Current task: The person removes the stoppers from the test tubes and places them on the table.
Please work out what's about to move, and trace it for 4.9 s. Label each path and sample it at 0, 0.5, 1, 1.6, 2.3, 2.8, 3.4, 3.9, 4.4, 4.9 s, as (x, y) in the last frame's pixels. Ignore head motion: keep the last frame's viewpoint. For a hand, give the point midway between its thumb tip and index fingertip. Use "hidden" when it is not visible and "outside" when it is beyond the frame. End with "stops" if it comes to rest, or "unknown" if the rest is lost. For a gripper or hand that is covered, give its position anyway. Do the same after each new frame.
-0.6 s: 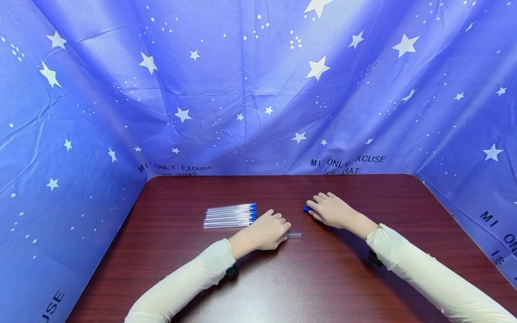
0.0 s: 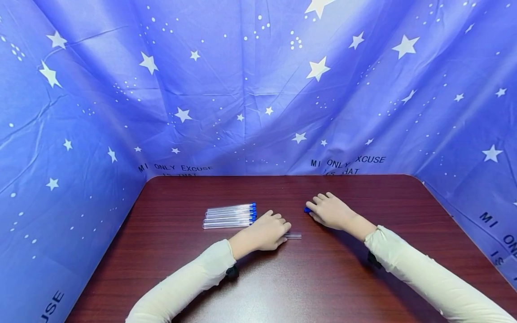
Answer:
left hand: (294, 235) (293, 236) (291, 236) (291, 236) (289, 237) (281, 241) (281, 241) (281, 241) (282, 234) (265, 216)
right hand: (319, 211) (319, 211) (320, 212) (320, 211) (320, 210) (320, 211) (320, 211) (320, 211) (318, 209) (304, 202)

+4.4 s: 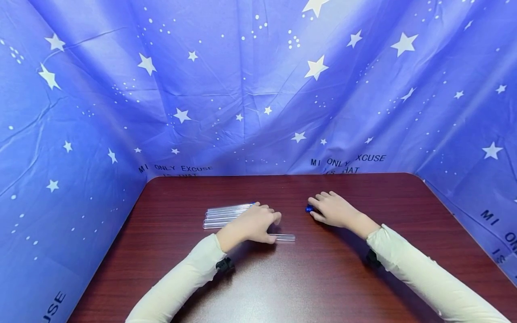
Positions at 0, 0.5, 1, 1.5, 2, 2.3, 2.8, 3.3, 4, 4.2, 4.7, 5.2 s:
clear test tube: (223, 226) (223, 226) (223, 226) (223, 226) (228, 225) (229, 225) (229, 225) (229, 225) (242, 208) (246, 199) (253, 187) (260, 184)
blue stopper: hidden hidden (253, 223) (253, 223) (253, 223) (254, 223) (255, 225) (256, 223) (267, 203) (271, 196) (280, 189) (287, 185)
left hand: (282, 233) (264, 215) (248, 218) (242, 223) (242, 226) (243, 226) (244, 228) (245, 226) (256, 206) (261, 199) (271, 188) (276, 185)
right hand: (318, 209) (304, 201) (277, 207) (266, 220) (263, 224) (263, 226) (263, 227) (264, 225) (274, 206) (279, 199) (290, 191) (295, 186)

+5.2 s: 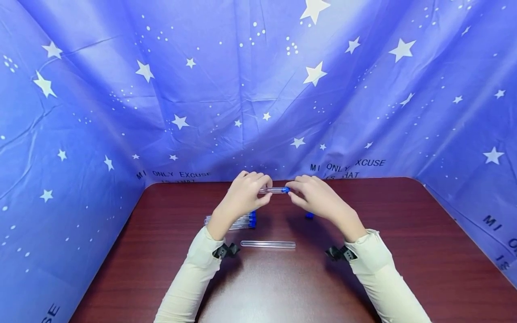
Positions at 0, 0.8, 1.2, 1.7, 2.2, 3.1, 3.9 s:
right hand: (295, 192) (300, 191) (300, 194) (303, 198) (302, 198) (295, 189) (299, 197)

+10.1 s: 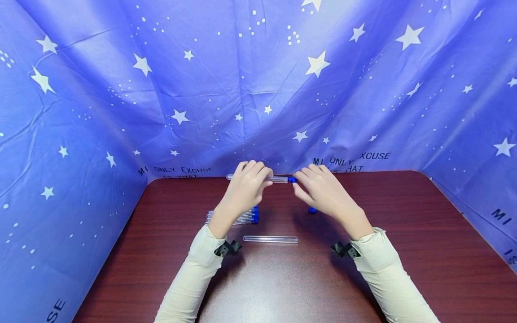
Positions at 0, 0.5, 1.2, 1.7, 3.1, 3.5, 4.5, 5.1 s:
clear test tube: (257, 179) (256, 178) (259, 190) (261, 212) (261, 231) (260, 233) (260, 234) (263, 237)
blue stopper: (292, 179) (294, 179) (301, 170) (310, 177) (320, 201) (321, 206) (320, 210) (320, 211)
left hand: (277, 177) (276, 177) (280, 191) (281, 214) (279, 235) stops
right hand: (302, 183) (303, 182) (311, 174) (321, 182) (332, 205) (333, 210) stops

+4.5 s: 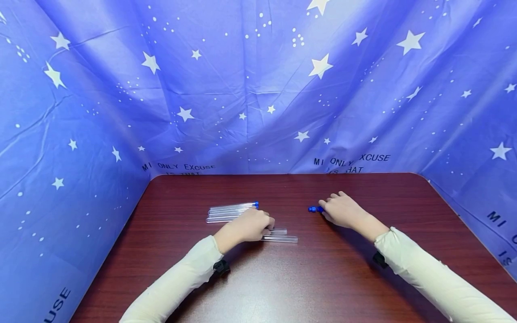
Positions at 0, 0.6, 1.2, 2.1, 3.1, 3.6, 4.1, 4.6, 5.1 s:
left hand: (276, 233) (278, 235) (276, 233) (276, 232) (262, 211) (248, 214) (242, 218) (242, 222) (242, 223)
right hand: (332, 212) (332, 213) (332, 213) (332, 213) (328, 209) (297, 203) (270, 213) (268, 218) (268, 222)

